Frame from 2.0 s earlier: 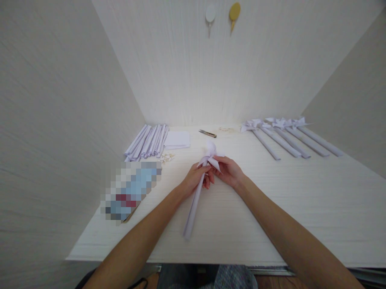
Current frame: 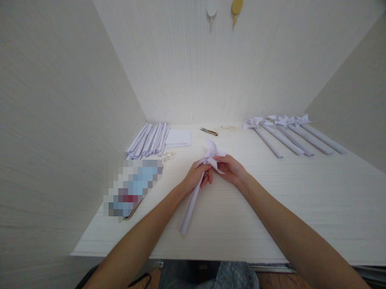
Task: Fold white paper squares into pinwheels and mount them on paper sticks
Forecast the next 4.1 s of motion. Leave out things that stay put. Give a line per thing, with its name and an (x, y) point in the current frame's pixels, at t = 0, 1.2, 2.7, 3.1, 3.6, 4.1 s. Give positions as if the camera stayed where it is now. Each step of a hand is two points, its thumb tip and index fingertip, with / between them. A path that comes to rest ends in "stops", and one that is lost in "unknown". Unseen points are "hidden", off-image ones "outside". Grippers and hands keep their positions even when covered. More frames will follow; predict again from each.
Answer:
left hand: (211, 165)/(213, 170) (208, 160)/(213, 164) (206, 161)/(217, 174) (206, 160)/(215, 172) (206, 160)/(213, 174) (206, 158)/(213, 161)
right hand: (213, 157)/(212, 156) (213, 153)/(214, 156) (210, 159)/(214, 156) (211, 159)/(214, 156) (212, 156)/(218, 150) (213, 155)/(212, 156)

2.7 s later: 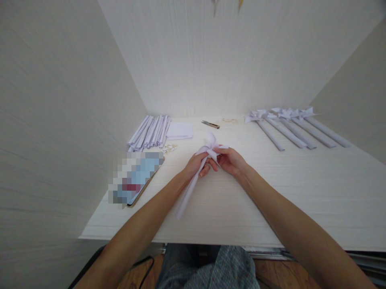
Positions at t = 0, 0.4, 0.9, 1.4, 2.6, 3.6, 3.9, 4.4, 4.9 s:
rolled white paper stick: (192, 185) (193, 185) (194, 185) (195, 185) (195, 189) (199, 180) (200, 177) (204, 171) (204, 157)
white paper pinwheel head: (210, 149) (211, 149) (211, 145) (212, 145) (210, 150) (197, 140) (196, 139) (201, 133) (188, 130)
left hand: (207, 153)/(218, 165) (208, 152)/(216, 163) (208, 151)/(215, 165) (208, 149)/(214, 153) (209, 153)/(213, 153) (200, 145)/(201, 149) (198, 144)/(199, 146) (204, 148)/(204, 146) (196, 143)/(193, 142)
right hand: (211, 150)/(216, 147) (212, 150)/(215, 147) (214, 147)/(220, 141) (215, 146)/(214, 147) (214, 149)/(213, 153) (211, 153)/(214, 160) (195, 171)/(208, 174) (200, 164)/(211, 168) (202, 160)/(205, 156)

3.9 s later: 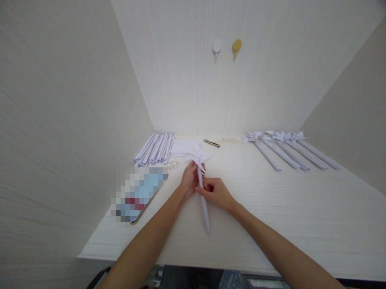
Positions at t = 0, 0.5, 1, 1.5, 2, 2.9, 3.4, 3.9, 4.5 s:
rolled white paper stick: (203, 195) (207, 189) (207, 175) (281, 152) (349, 162) (339, 168) stops
white paper pinwheel head: (199, 158) (205, 153) (193, 149) (259, 123) (323, 134) (309, 142) stops
left hand: (201, 162)/(201, 165) (206, 166)/(206, 165) (199, 161)/(197, 160) (203, 163)/(200, 160) (206, 164)/(203, 160) stops
right hand: (198, 188)/(210, 192) (202, 182)/(213, 186) (205, 178)/(207, 174) (273, 154)/(274, 152) (340, 160)/(341, 159) (330, 165)/(331, 164) (330, 165)/(332, 165) (330, 165)/(332, 164) (334, 163)/(339, 163)

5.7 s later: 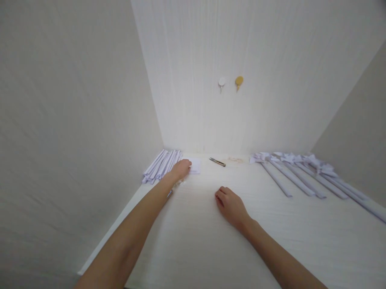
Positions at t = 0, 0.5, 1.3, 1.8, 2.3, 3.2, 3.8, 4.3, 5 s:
white paper square: (193, 165) (193, 163) (194, 166) (194, 166) (195, 166) (212, 203) (211, 202) (219, 190) (218, 188)
left hand: (189, 168)/(190, 169) (195, 168)/(192, 172) (194, 169)/(192, 172) (195, 169)/(192, 172) (192, 164)/(193, 166) (204, 186)/(203, 190) (206, 189)/(206, 188) (214, 202)/(211, 197) (206, 189)/(205, 195)
right hand: (218, 197)/(216, 200) (218, 197)/(215, 199) (220, 197)/(216, 199) (220, 197)/(216, 199) (220, 196)/(216, 198) (229, 200)/(231, 180) (223, 208)/(223, 208) (229, 193)/(232, 203) (229, 195)/(231, 200)

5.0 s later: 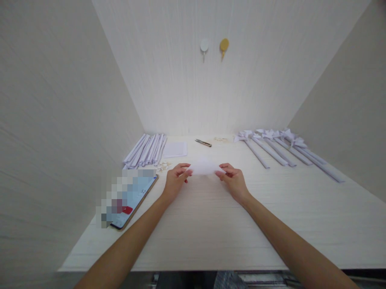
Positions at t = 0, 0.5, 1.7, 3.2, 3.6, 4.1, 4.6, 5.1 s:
white paper square: (204, 167) (203, 170) (201, 168) (201, 169) (200, 170) (201, 167) (203, 171) (204, 175)
left hand: (192, 170)/(192, 175) (189, 169)/(187, 167) (186, 168)/(184, 160) (186, 170)/(185, 164) (186, 169)/(184, 162) (186, 169)/(184, 160) (191, 175)/(190, 165) (192, 174)/(189, 168)
right hand: (215, 173)/(217, 177) (216, 173)/(216, 168) (218, 174)/(217, 168) (218, 173)/(218, 169) (217, 173)/(217, 170) (216, 175)/(216, 166) (213, 176)/(214, 166) (212, 177)/(215, 178)

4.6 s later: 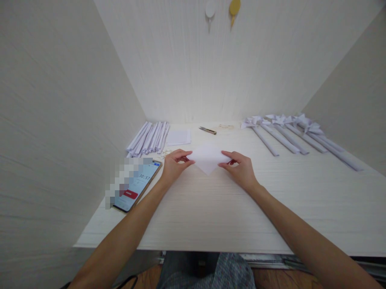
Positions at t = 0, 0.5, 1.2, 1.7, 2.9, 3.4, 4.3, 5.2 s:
white paper square: (207, 158) (208, 162) (215, 164) (214, 165) (211, 173) (218, 175) (223, 176) (222, 177)
left hand: (195, 163)/(193, 153) (195, 161)/(193, 155) (218, 170)/(217, 165) (221, 175)/(219, 168) (209, 160)/(224, 174) (222, 181)/(225, 189) (226, 185)/(227, 191) (230, 185)/(229, 189)
right hand: (218, 163)/(219, 154) (217, 164)/(220, 165) (218, 161)/(219, 163) (217, 159)/(224, 153) (211, 165)/(213, 168) (217, 158)/(216, 161) (222, 156)/(219, 160) (219, 156)/(221, 159)

